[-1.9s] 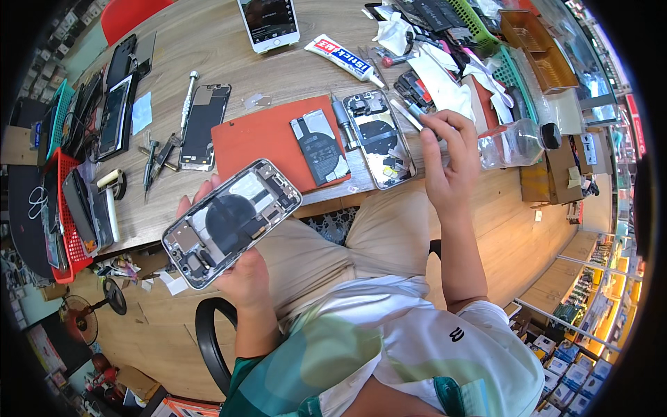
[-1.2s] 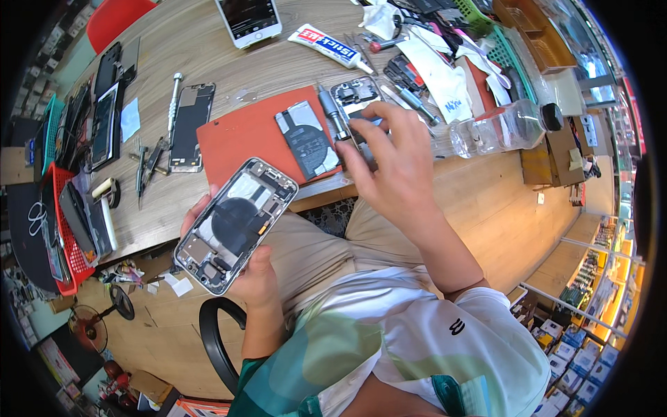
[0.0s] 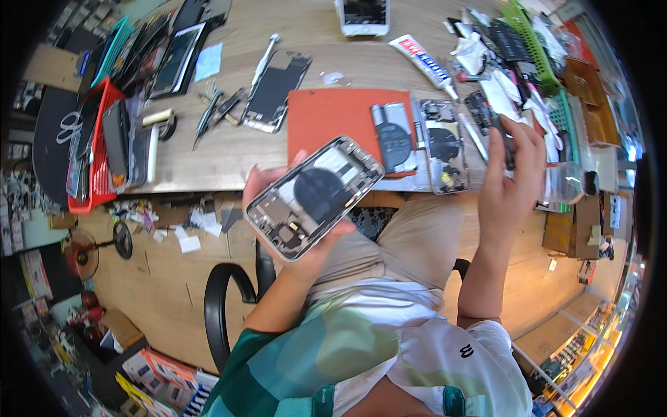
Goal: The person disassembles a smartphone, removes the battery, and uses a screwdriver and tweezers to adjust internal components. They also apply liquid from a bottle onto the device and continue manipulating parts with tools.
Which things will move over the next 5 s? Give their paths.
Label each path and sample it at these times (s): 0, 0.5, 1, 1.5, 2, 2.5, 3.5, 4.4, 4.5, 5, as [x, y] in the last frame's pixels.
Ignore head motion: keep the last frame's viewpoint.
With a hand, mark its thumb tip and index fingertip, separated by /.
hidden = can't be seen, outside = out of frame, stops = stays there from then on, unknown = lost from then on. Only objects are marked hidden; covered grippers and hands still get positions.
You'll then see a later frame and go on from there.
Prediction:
open phone housing with black charging coil: [315, 198] [317, 198] [319, 200] [315, 205] [311, 201] [309, 201] [314, 203] [304, 208] [304, 206] [289, 217]
grey-blue precision screwdriver: [502, 136] [384, 198] [390, 133] [336, 114] [332, 112] [325, 109] [311, 116] [282, 121] [278, 123] [241, 146]
left hand: [361, 235]/[248, 168] [364, 236]/[260, 167] [367, 240]/[263, 168] [364, 242]/[265, 168] [361, 241]/[255, 168] [358, 238]/[253, 167] [359, 237]/[264, 163] [357, 239]/[260, 165] [357, 236]/[257, 161] [342, 226]/[262, 169]
right hand: [496, 136]/[505, 121] [393, 213]/[396, 194] [391, 189]/[381, 162] [331, 186]/[315, 174] [326, 188]/[312, 178] [322, 187]/[313, 178] [314, 191]/[300, 178] [314, 199]/[303, 182] [307, 197]/[295, 180] [282, 196]/[263, 187]

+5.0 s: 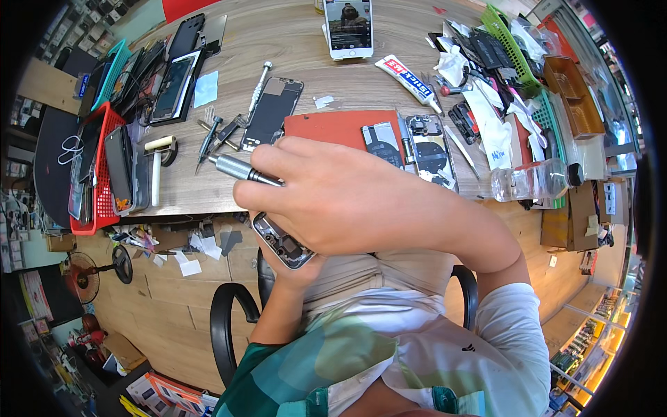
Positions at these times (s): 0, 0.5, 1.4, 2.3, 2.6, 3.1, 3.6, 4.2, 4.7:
open phone housing with black charging coil: [290, 236] [293, 228] [303, 217] [305, 213] [307, 210] stops
grey-blue precision screwdriver: [246, 172] [241, 159] [258, 138] [261, 134] [278, 127] [293, 123] [316, 119] [393, 91] [484, 163]
left hand: [340, 241]/[261, 192] [348, 245]/[250, 181] [342, 245]/[249, 177] [342, 243]/[254, 173] [343, 240]/[254, 172] [344, 240]/[254, 169] [342, 240]/[254, 168] [337, 242]/[251, 170] [339, 245]/[258, 179]
right hand: [284, 216]/[266, 208] [293, 211]/[282, 199] [321, 189]/[292, 188] [324, 188]/[303, 187] [340, 187]/[330, 183] [346, 186]/[333, 179] [358, 183]/[349, 176] [406, 162]/[399, 153] [487, 181]/[495, 175]

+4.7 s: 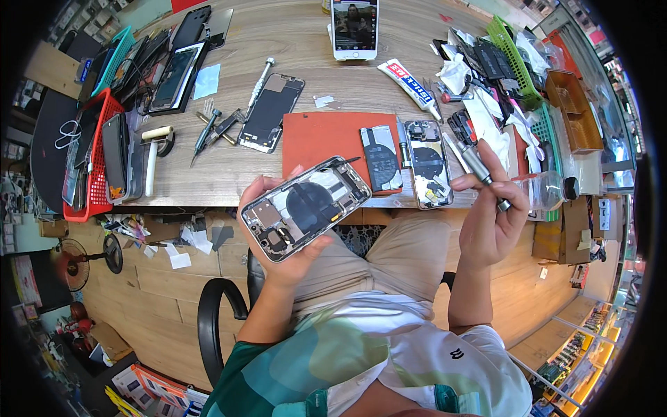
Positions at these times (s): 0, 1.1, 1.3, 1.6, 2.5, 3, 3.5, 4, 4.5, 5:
open phone housing with black charging coil: [306, 208] [308, 208] [306, 207] [305, 209] [306, 211] [284, 229] [332, 246] [336, 247] stops
grey-blue precision screwdriver: [482, 172] [358, 225] [350, 222] [349, 214] [421, 206] [469, 191] [378, 214] [371, 215] [367, 218] [366, 219]
left hand: [332, 245]/[254, 174] [340, 239]/[258, 178] [339, 240]/[257, 178] [344, 242]/[258, 177] [343, 250]/[261, 179] [221, 246]/[276, 143] [275, 203]/[339, 165] [285, 202]/[348, 174] [287, 202]/[352, 173] [291, 199]/[355, 180]
right hand: [484, 190]/[492, 184] [350, 228]/[345, 215] [348, 228]/[343, 213] [342, 224]/[345, 209] [455, 210]/[441, 185] [509, 189]/[490, 157] [420, 227]/[403, 198] [387, 230]/[381, 207] [384, 226]/[375, 212] [382, 227]/[376, 213]

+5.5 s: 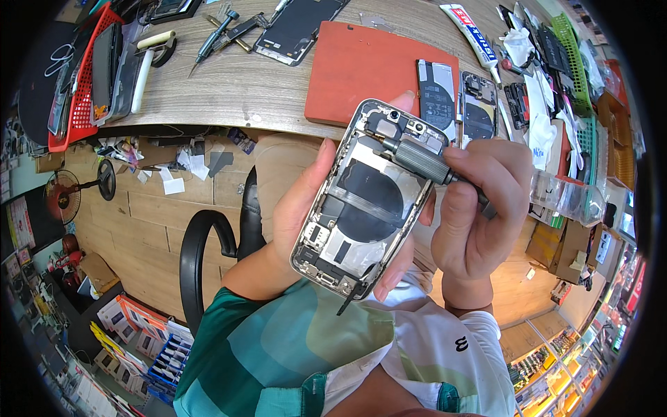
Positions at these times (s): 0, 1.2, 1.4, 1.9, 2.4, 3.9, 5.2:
open phone housing with black charging coil: [367, 201] [360, 195] [360, 194] [358, 192] stops
grey-blue precision screwdriver: [434, 168] [422, 162] [422, 161] [421, 163] [414, 161] stops
left hand: [313, 124]/[396, 111] [307, 121]/[390, 103] [306, 121]/[388, 103] [304, 120]/[387, 103] [309, 126]/[379, 100] [299, 119]/[378, 96] [293, 116]/[380, 92]
right hand: [435, 176]/[450, 146] [412, 181]/[426, 139] [417, 179]/[426, 134] [412, 181]/[417, 137] [408, 182]/[420, 136] [411, 186]/[420, 147] [419, 183]/[422, 151]

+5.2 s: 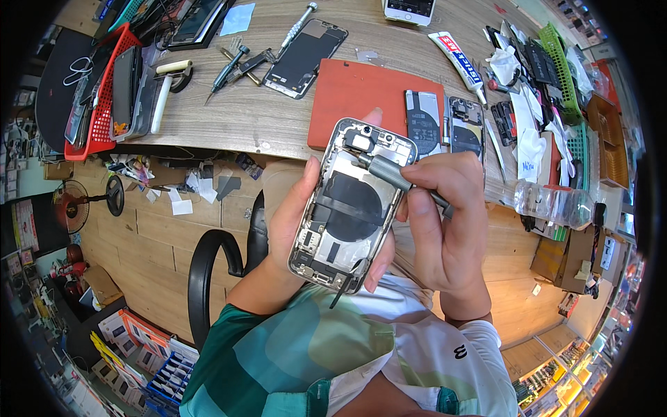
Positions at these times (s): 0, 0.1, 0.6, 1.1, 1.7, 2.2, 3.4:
right hand: [405, 199]/[403, 171] [404, 198]/[404, 170] [395, 199]/[403, 169] [408, 200]/[408, 180] [406, 202]/[407, 183] [401, 210]/[403, 189] [406, 206]/[407, 189]

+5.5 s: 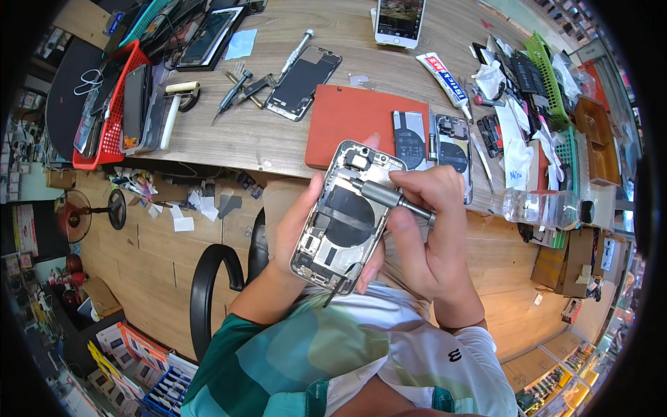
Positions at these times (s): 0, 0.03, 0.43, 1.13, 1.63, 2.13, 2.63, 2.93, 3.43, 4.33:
open phone housing with black charging coil: [347, 217] [347, 217] [348, 212] [349, 210] [347, 210] [344, 208] [346, 208] [346, 207] [323, 203] [322, 207]
grey-blue precision screwdriver: [390, 197] [390, 197] [391, 193] [392, 193] [389, 192] [382, 193] [384, 192] [392, 193] [505, 161] [488, 154]
left hand: [306, 166]/[366, 143] [306, 165]/[367, 143] [308, 158]/[367, 138] [306, 157]/[367, 136] [304, 157]/[364, 137] [302, 158]/[360, 137] [303, 159]/[362, 137] [304, 158]/[361, 135] [285, 159]/[338, 132] [285, 166]/[335, 137]
right hand: [390, 213]/[389, 180] [390, 213]/[389, 179] [394, 208]/[393, 173] [391, 211]/[392, 176] [391, 208]/[388, 180] [382, 209]/[383, 179] [394, 205]/[385, 184] [400, 207]/[398, 185] [500, 164]/[508, 150] [487, 162]/[495, 154]

